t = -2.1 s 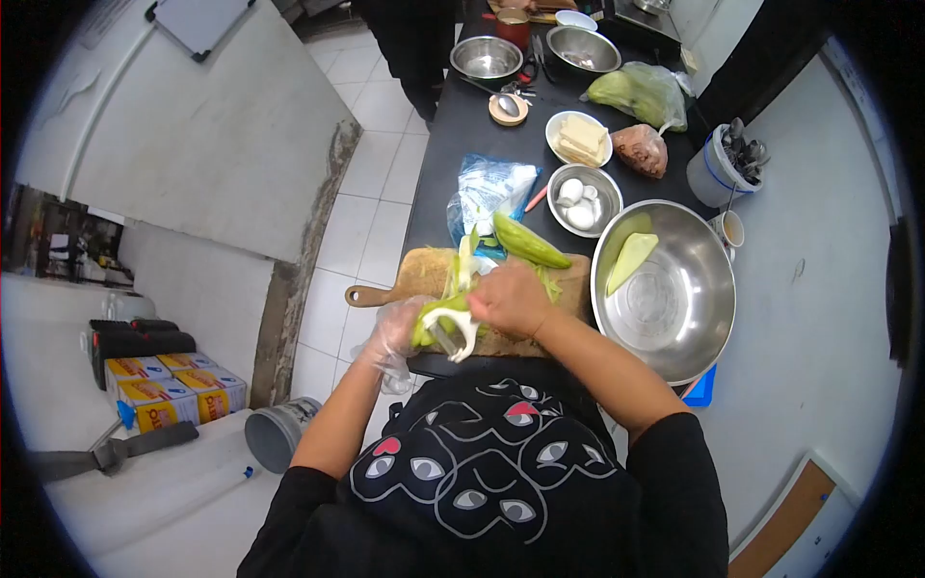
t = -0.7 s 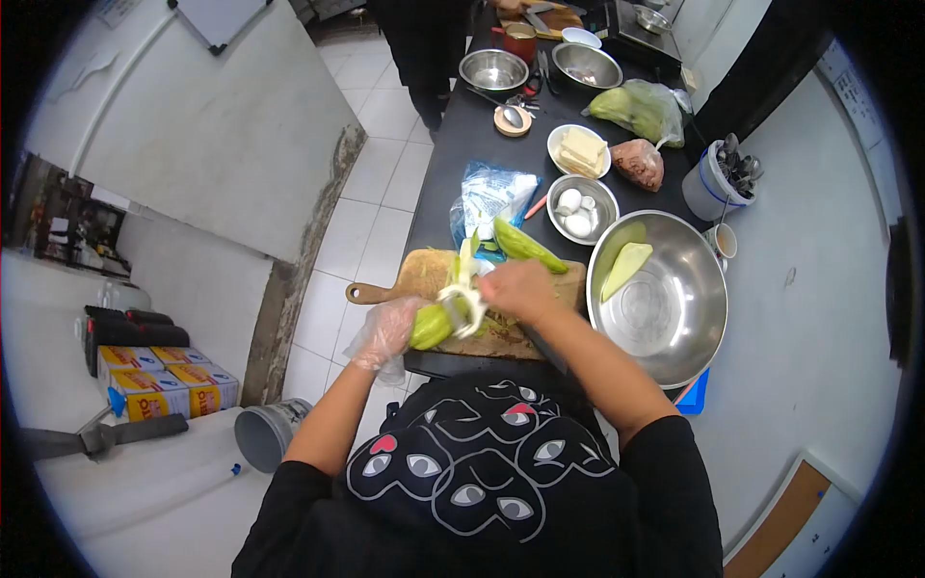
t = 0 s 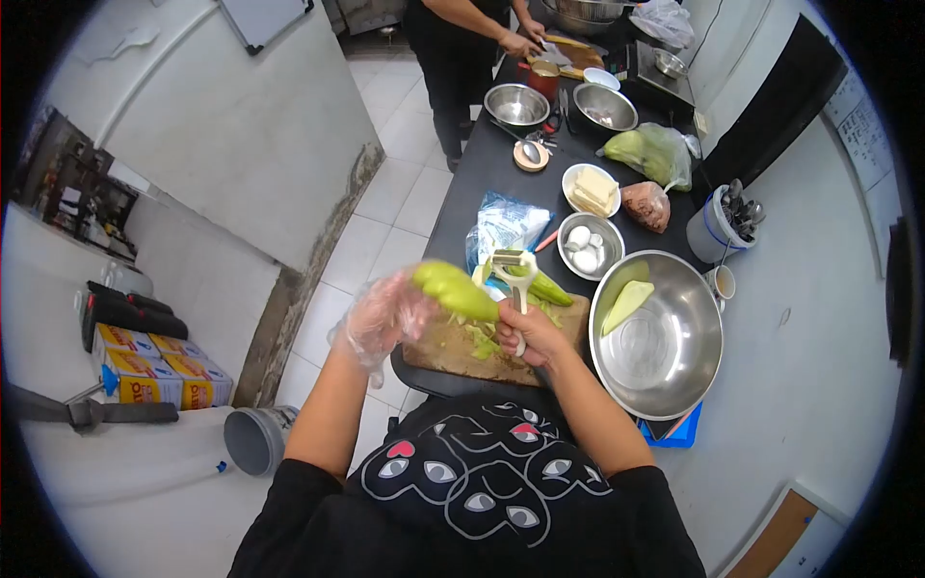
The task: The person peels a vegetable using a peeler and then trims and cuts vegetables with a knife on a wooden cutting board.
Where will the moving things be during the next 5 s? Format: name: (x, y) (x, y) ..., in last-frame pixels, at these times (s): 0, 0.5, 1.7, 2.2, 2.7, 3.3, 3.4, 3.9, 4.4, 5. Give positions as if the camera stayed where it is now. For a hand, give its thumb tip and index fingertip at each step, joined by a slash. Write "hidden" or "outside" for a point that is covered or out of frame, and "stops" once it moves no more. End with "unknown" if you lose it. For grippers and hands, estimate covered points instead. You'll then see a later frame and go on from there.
green chayote half: (455, 290) (438, 261) (411, 248) (448, 296) (443, 299) (412, 256) (421, 260) (433, 263) (491, 249) (473, 254)
white Y-shaped peeler: (516, 282) (494, 269) (503, 304) (503, 302) (507, 305) (496, 328) (489, 305) (533, 300) (542, 269) (492, 258)
left hand: (394, 269)/(436, 269) (375, 228)/(417, 209) (380, 187)/(419, 211) (456, 241)/(474, 280) (440, 229)/(465, 265) (364, 203)/(401, 213) (384, 205)/(419, 221) (387, 218)/(426, 223) (436, 214)/(485, 205) (436, 205)/(472, 202)
right hand: (501, 307)/(499, 310) (488, 293)/(484, 289) (521, 330)/(523, 299) (525, 336)/(522, 309) (528, 341)/(527, 314) (518, 350)/(516, 327) (515, 332)/(512, 306) (532, 327)/(537, 311) (521, 303)/(522, 294) (525, 294)/(520, 260)

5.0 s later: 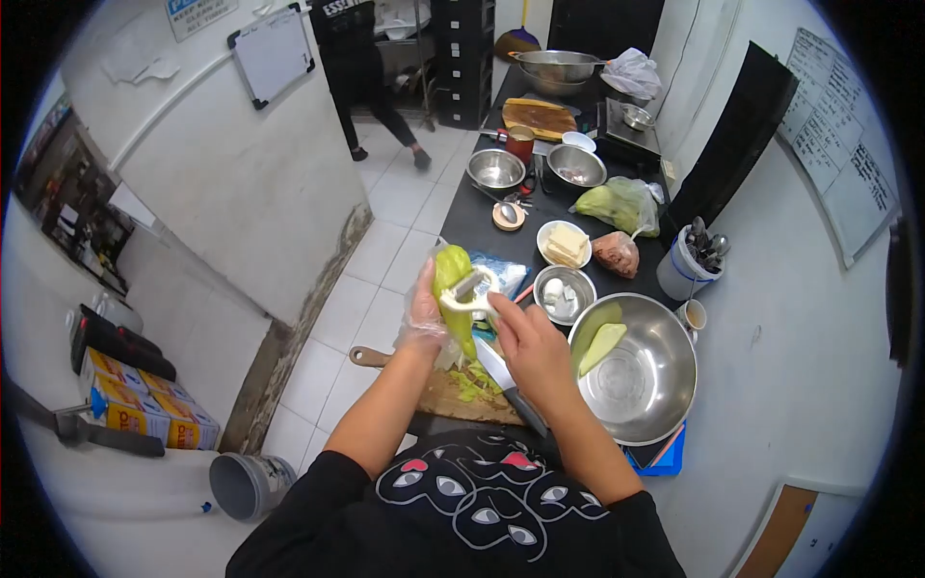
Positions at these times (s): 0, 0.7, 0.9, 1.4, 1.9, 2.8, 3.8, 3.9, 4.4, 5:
green chayote half: (457, 299) (430, 321) (433, 349) (433, 350) (431, 311) (471, 373) (464, 389) stops
white Y-shaped peeler: (473, 299) (521, 338) (518, 350) (497, 340) (461, 361) (514, 336) (512, 344) (513, 345) (503, 347) (495, 353)
left hand: (425, 257)/(456, 255) (396, 294)/(422, 290) (401, 324)/(424, 322) (411, 312)/(435, 315) (412, 280)/(433, 283) (470, 339)/(457, 327) (483, 341)/(488, 345) (482, 343)/(486, 346) (473, 339)/(482, 345) (469, 342)/(475, 347)
right hand: (501, 328)/(496, 300) (516, 376)/(526, 349) (516, 386)/(527, 359) (508, 375)/(508, 346) (492, 387)/(479, 365) (532, 370)/(523, 345) (539, 371)/(525, 352) (540, 371)/(525, 353) (536, 375)/(516, 353) (526, 380)/(508, 361)

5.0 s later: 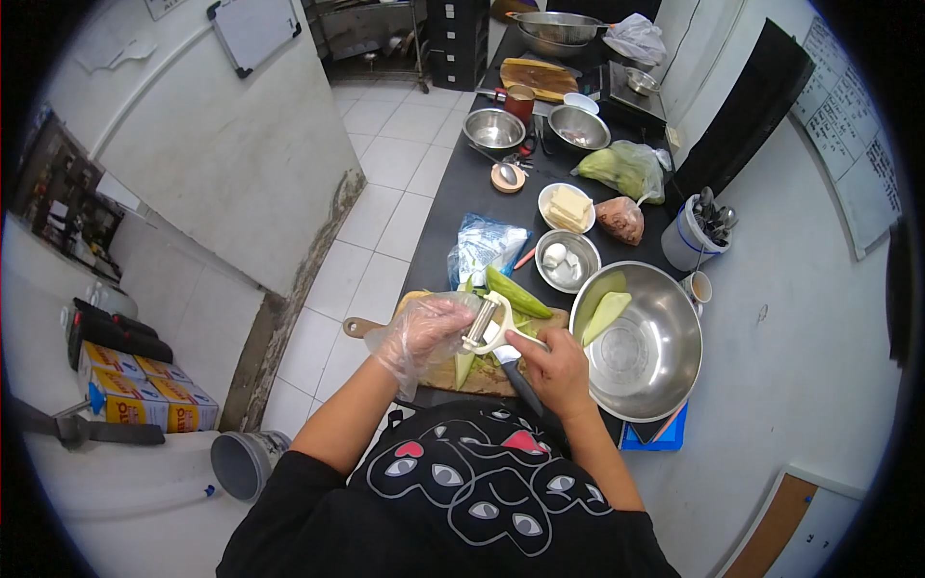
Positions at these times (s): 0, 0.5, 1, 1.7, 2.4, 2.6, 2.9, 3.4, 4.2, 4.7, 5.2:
green chayote half: (464, 366) (464, 366) (464, 366) (464, 366) (464, 366) (464, 366) (464, 366) (470, 338) (476, 310) (464, 250) (446, 259)
white Y-shaped peeler: (497, 327) (498, 333) (513, 337) (506, 332) (500, 337) (502, 337) (510, 337) (548, 327) (514, 300) (496, 313) (520, 330)
left hand: (469, 314)/(476, 320) (473, 327)/(477, 329) (487, 336)/(487, 327) (478, 328)/(469, 323) (474, 333)/(468, 324) (467, 320)/(468, 313) (433, 298)/(431, 282) (468, 327)/(452, 301) (458, 269)/(484, 282) (432, 208)/(462, 223) (409, 208)/(439, 214)
right hand: (530, 355)/(511, 335) (528, 357)/(515, 334) (532, 353)/(532, 332) (538, 354)/(531, 332) (534, 357)/(526, 337) (533, 364)/(526, 340) (533, 368)/(532, 339) (544, 358)/(551, 346) (533, 322)/(532, 293) (513, 329)/(513, 301) (531, 348)/(534, 322)

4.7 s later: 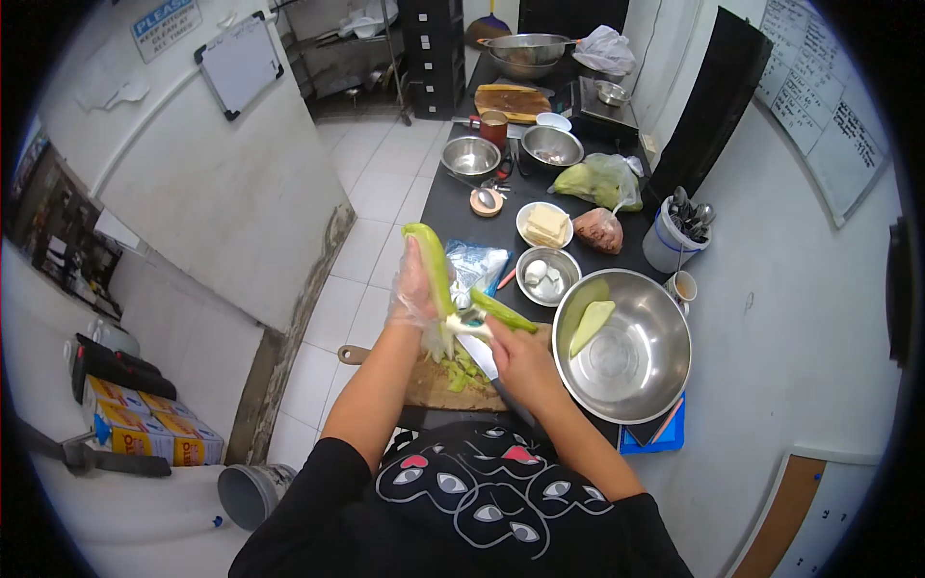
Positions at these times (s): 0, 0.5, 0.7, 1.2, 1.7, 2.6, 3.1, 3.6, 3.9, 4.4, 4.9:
green chayote half: (432, 269) (419, 279) (423, 307) (418, 346) (429, 374) (468, 357) (460, 359) (444, 357) (430, 342) (445, 358) (442, 349)
white Y-shaped peeler: (471, 327) (500, 343) (524, 347) (528, 358) stops
kitchen knife with dark handle: (488, 368) (488, 368) (488, 368) (484, 349) (458, 353) (489, 357) (471, 340) (455, 346) (443, 360) (437, 350) (445, 345)
left hand: (408, 236)/(438, 247) (388, 237)/(417, 241) (400, 278)/(414, 280) (410, 359)/(407, 335) (407, 361)/(427, 365) (451, 333)/(473, 340) (447, 337)/(467, 345) (423, 337)/(448, 342) (413, 324)/(437, 328) (438, 346)/(456, 345) (433, 337)/(453, 337)
right hand: (491, 341)/(489, 315) (514, 360)/(516, 336) (526, 378)/(531, 351) (503, 397)/(498, 370) (479, 407)/(480, 387) (504, 406)/(503, 381) (496, 382)/(492, 358) (487, 381)/(483, 359) (479, 402)/(473, 378) (466, 387)/(461, 362) (480, 388)/(479, 364)

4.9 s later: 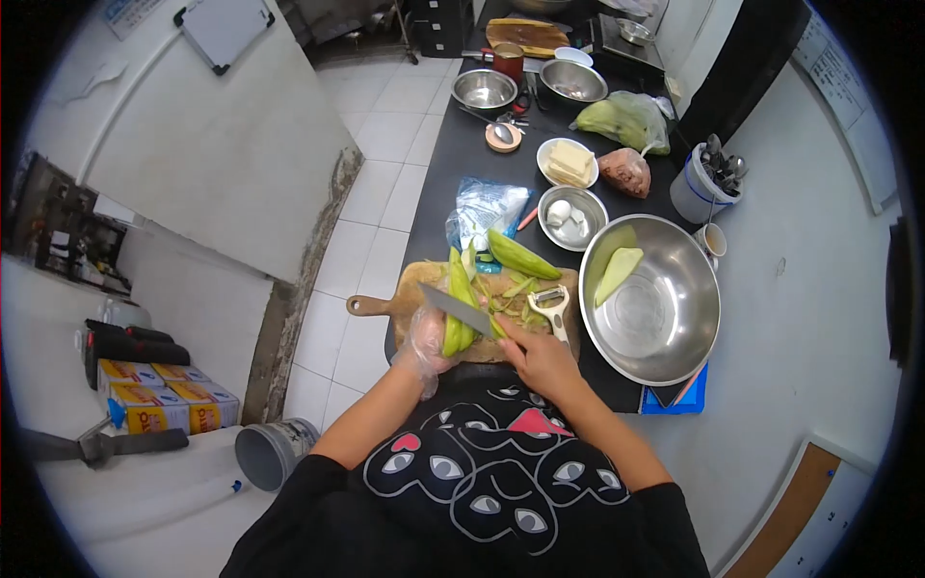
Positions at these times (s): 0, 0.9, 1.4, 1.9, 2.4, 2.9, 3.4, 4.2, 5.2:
green chayote half: (460, 303) (472, 314) (473, 316) (472, 319) (478, 323) (485, 327) (467, 309) (456, 296) (467, 312)
kitchen knife with dark handle: (465, 314) (459, 296) (467, 303) (456, 296) (459, 289) (483, 269) (476, 300) (466, 311) (470, 315)
left hand: (449, 287)/(471, 286) (477, 320)/(480, 315) (464, 304)/(472, 301) (460, 298)/(475, 303) (460, 299)/(475, 299) (472, 310)/(494, 301) (449, 282)/(475, 284) (440, 276)/(452, 274) (459, 292)/(474, 293)
right hand: (501, 345)/(500, 317) (492, 324)/(492, 300) (499, 335)/(502, 307) (490, 325)/(490, 300) (492, 324)/(494, 297) (506, 293)/(496, 325) (507, 334)/(508, 310) (502, 345)/(503, 315) (502, 342)/(506, 315)

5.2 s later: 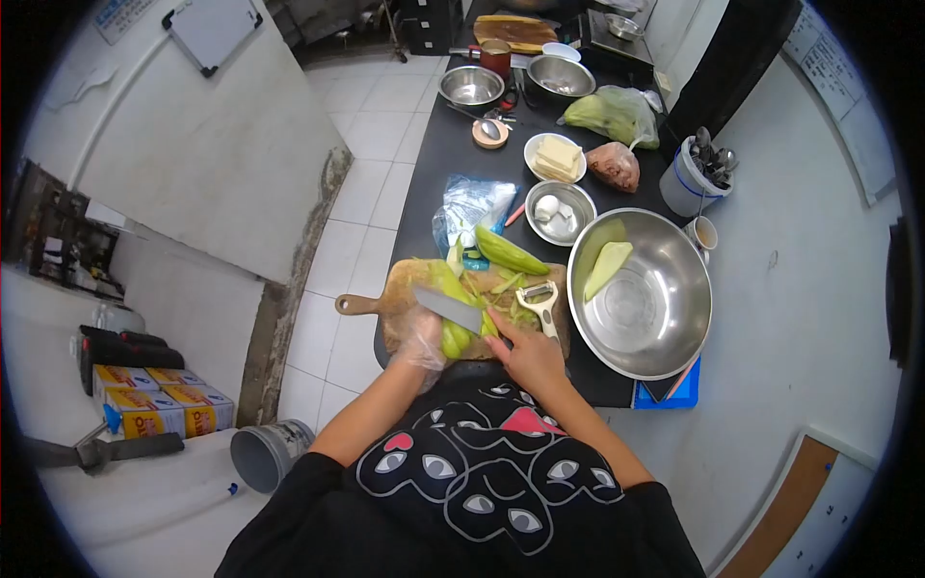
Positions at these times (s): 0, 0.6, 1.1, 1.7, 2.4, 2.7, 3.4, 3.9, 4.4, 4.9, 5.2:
green chayote half: (454, 309) (442, 299) (442, 302) (440, 299) (454, 313) (455, 318) (448, 330) (447, 345) stops
kitchen knife with dark handle: (457, 312) (450, 320) (446, 322) (449, 324) (448, 316) (439, 297) (461, 335) (454, 335) (464, 354) (442, 324) (453, 304)
left hand: (445, 289)/(461, 290) (423, 281)/(448, 281) (424, 284)/(446, 284) (417, 279)/(441, 278) (438, 291)/(459, 301) (446, 297)/(465, 313) (439, 307)/(453, 312) (441, 320)/(456, 329) (445, 318)/(459, 325) (439, 324)/(449, 325) (444, 324)/(456, 331)
right hand: (489, 339)/(493, 311) (484, 349)/(485, 317) (481, 351)/(480, 318) (483, 352)/(482, 320) (486, 346)/(487, 317) (474, 326)/(477, 299) (490, 356)/(492, 337) (480, 356)/(487, 339) (493, 376)/(498, 356) (471, 346)/(478, 327) (471, 327)/(482, 308)

